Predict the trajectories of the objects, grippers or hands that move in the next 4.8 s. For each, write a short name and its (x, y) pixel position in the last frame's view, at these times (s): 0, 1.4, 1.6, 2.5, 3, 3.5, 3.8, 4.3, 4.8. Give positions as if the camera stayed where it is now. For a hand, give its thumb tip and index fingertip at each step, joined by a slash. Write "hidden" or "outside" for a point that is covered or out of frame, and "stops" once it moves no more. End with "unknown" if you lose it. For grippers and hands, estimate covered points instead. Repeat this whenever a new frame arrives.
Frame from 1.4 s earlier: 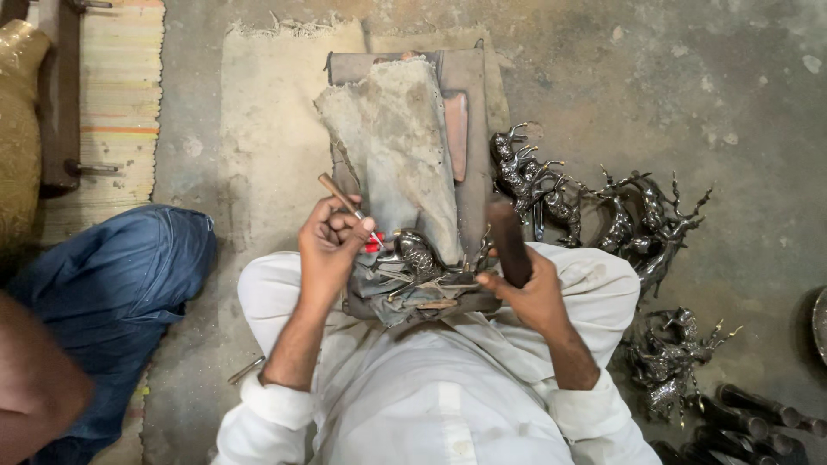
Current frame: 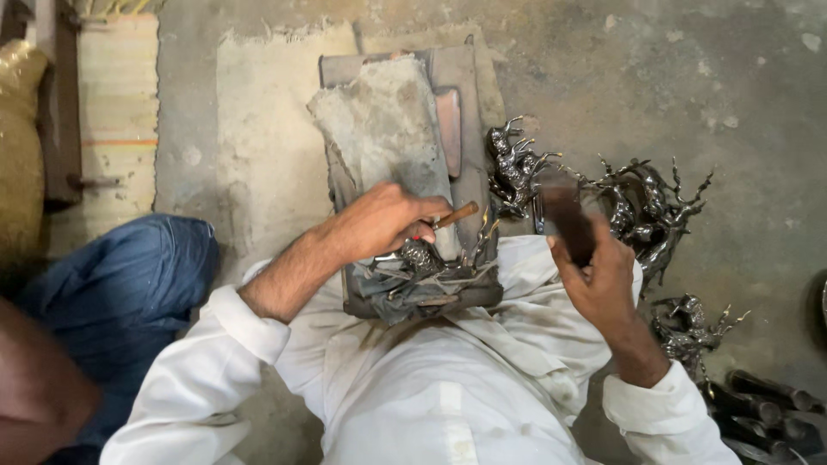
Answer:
small chisel with brown handle: (447, 220) (410, 201) (425, 205) (452, 234) (463, 225) (464, 235) (464, 234) (421, 199) (403, 216)
dark wooden mallet stick: (569, 226) (539, 152) (549, 154) (550, 243) (542, 249) (542, 256) (589, 248) (537, 260) (550, 208)
left hand: (430, 239)/(445, 218) (414, 221)/(405, 199) (426, 225)/(420, 205) (426, 239)/(454, 225) (443, 238)/(458, 219) (443, 247)/(458, 228) (440, 248)/(453, 228) (428, 229)/(427, 206) (414, 230)/(400, 218)
right hand: (552, 251)/(557, 218) (538, 174)/(519, 139) (558, 188)/(550, 149) (559, 253)/(570, 228) (529, 272)/(547, 256) (542, 270)/(558, 255) (544, 267)/(561, 259) (531, 282)/(544, 262) (530, 225)/(538, 190)

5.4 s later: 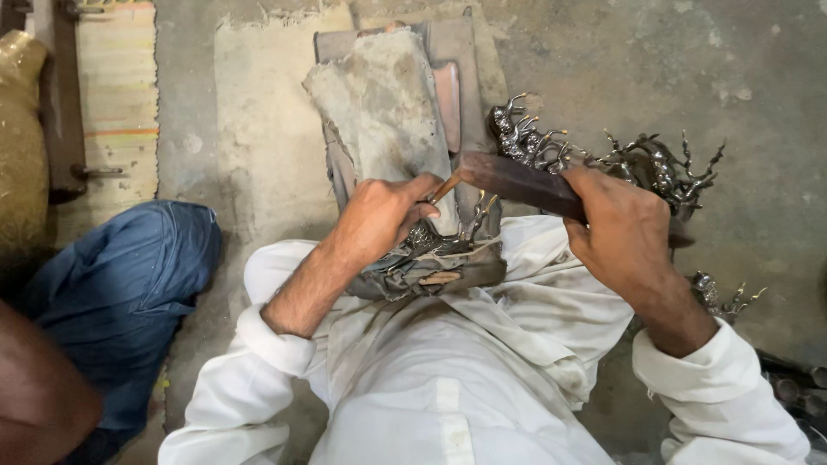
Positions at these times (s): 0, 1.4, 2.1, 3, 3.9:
small chisel with brown handle: (437, 195) (463, 212) (469, 224) (409, 204) (442, 206)
dark wooden mallet stick: (569, 199) (533, 245) (548, 259) (553, 220) (567, 207)
left hand: (437, 210)/(433, 191) (442, 225)/(454, 205) (444, 231)/(462, 217) (418, 220)/(408, 202) (421, 220)/(437, 200)
right hand: (567, 212)/(567, 175) (514, 268)/(526, 254) (538, 265)/(556, 251) (537, 221)/(547, 194) (564, 219)/(565, 186)

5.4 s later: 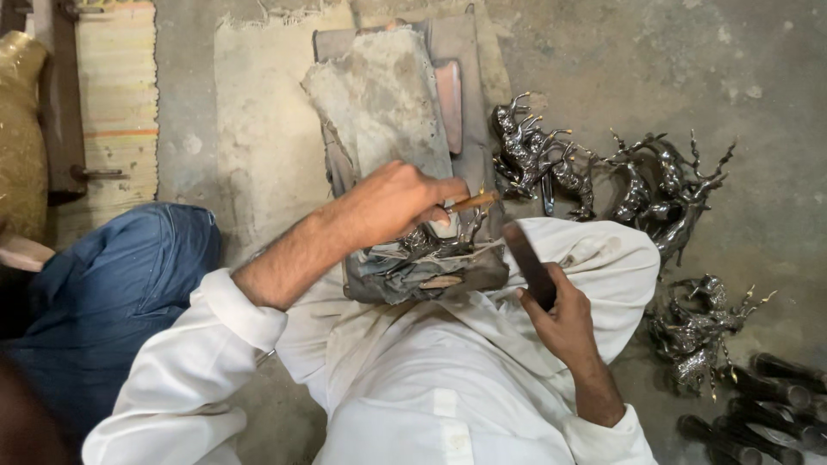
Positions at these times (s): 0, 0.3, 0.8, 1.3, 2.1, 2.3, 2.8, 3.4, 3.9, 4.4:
small chisel with brown handle: (463, 205) (463, 214) (465, 215) (399, 203) (383, 204) (392, 211) (304, 217) (459, 389) hidden hidden
dark wooden mallet stick: (531, 267) (541, 255) (538, 245) (538, 229) (550, 188) (567, 177) (592, 213) (488, 336) stops
left hand: (442, 218)/(459, 202) (429, 216)/(463, 203) (441, 220)/(464, 204) (414, 218)/(402, 199) (403, 213)/(387, 200) (408, 218)/(395, 214) (325, 230)/(316, 223) (483, 355)/(514, 352) (405, 403)/(430, 379) (331, 274)/(344, 260)
right hand: (522, 292)/(531, 274) (522, 272)/(538, 261) (542, 268)/(555, 248) (538, 244)/(540, 216) (546, 186)/(543, 150) (535, 180)/(507, 155) (563, 238)/(572, 219) (509, 229)/(506, 200) (493, 213)/(493, 196) (487, 181)/(490, 180)

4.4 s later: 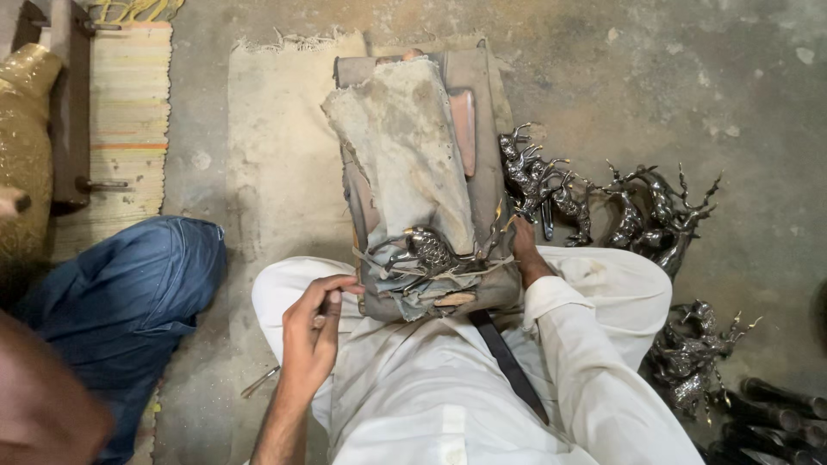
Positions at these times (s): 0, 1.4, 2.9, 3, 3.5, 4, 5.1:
small chisel with brown handle: hidden hidden (421, 364) (411, 361) (408, 275) (410, 268) (363, 308)
engraved metal deer figurine: (432, 251) (432, 251) (428, 187) (431, 187) (429, 186) (428, 186) (424, 210)
grey tying cord: (446, 275) (443, 272) (452, 314) (455, 316) (465, 238) (434, 244) (425, 276)
frayed pale grey cloth: (403, 150) (403, 150) (403, 150) (403, 150) (403, 150) (403, 150) (406, 190)
left hand: (337, 292)/(351, 278) (379, 279)/(385, 256) (430, 359)/(441, 337) (431, 350)/(434, 330) (423, 266)/(407, 240) (423, 264)/(385, 236) (391, 314)/(391, 291)
right hand: (487, 204)/(489, 204) (490, 204)/(486, 189) (485, 223)/(470, 223) (481, 237)/(486, 215) (553, 217)/(537, 231) (476, 221)/(471, 224) (468, 258)/(473, 262)

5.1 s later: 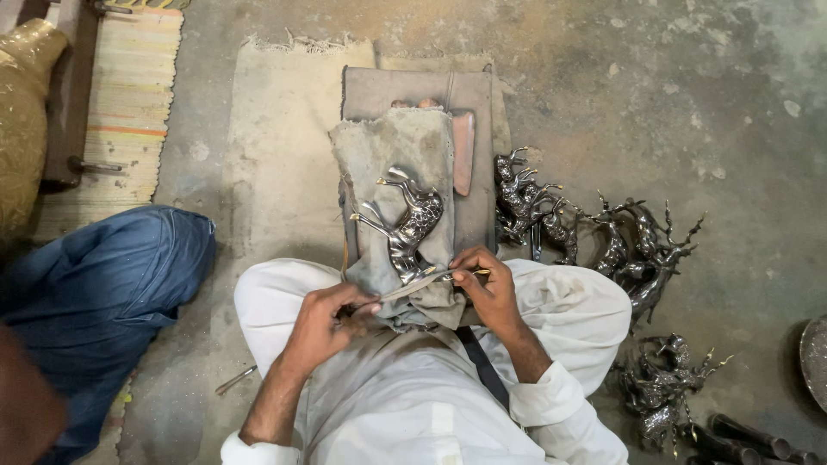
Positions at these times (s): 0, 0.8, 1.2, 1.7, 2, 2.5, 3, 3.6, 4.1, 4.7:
small chisel with brown handle: (346, 314) (394, 310) (400, 318) (316, 260) hidden hidden hidden hidden hidden (324, 206)
grey tying cord: (411, 288) (419, 288) (422, 286) (376, 277) (368, 273) (357, 270) (357, 273) (371, 277) (371, 274) (432, 279)
left hand: (374, 322)/(376, 299) (405, 304)/(386, 303) (414, 315)/(405, 305) (342, 263)/(340, 248) (341, 243)/(341, 223) (311, 194)/(318, 189) (316, 243)/(315, 232) (371, 198)/(373, 183) (377, 199)/(384, 197) (335, 201)/(338, 188)
right hand: (455, 273)/(459, 277) (463, 263)/(464, 271) (473, 255)/(468, 265) (467, 264)/(465, 271) (465, 267)/(465, 267) (467, 268)/(466, 272) (469, 272)/(467, 275) (470, 267)/(469, 271) (473, 264)/(471, 267) (489, 265)/(477, 262)

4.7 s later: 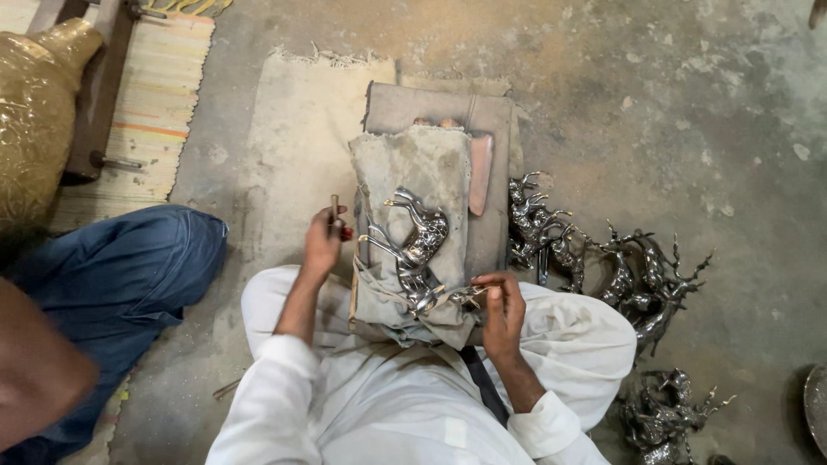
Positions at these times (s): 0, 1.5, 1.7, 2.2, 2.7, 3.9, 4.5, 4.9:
small chisel with brown handle: (333, 216) hidden hidden (389, 230) (394, 236) (438, 244) (425, 232) (416, 236)
dark wooden mallet stick: (485, 385) (555, 242) (524, 235) (516, 191) (511, 183) (544, 227) (541, 263) (521, 205)
left hand: (345, 211)/(349, 199) (399, 258)/(403, 243) (405, 261)/(413, 241) (408, 254)/(397, 239) (410, 257)/(395, 244) (431, 266)/(435, 246) (426, 261)/(423, 240) (421, 261)/(415, 237)
right hand: (494, 286)/(482, 282) (536, 269)/(550, 251) (530, 249)/(518, 212) (516, 203)/(490, 166) (508, 200)/(481, 167) (545, 242)/(546, 215) (545, 286)/(548, 257) (521, 231)/(530, 201)

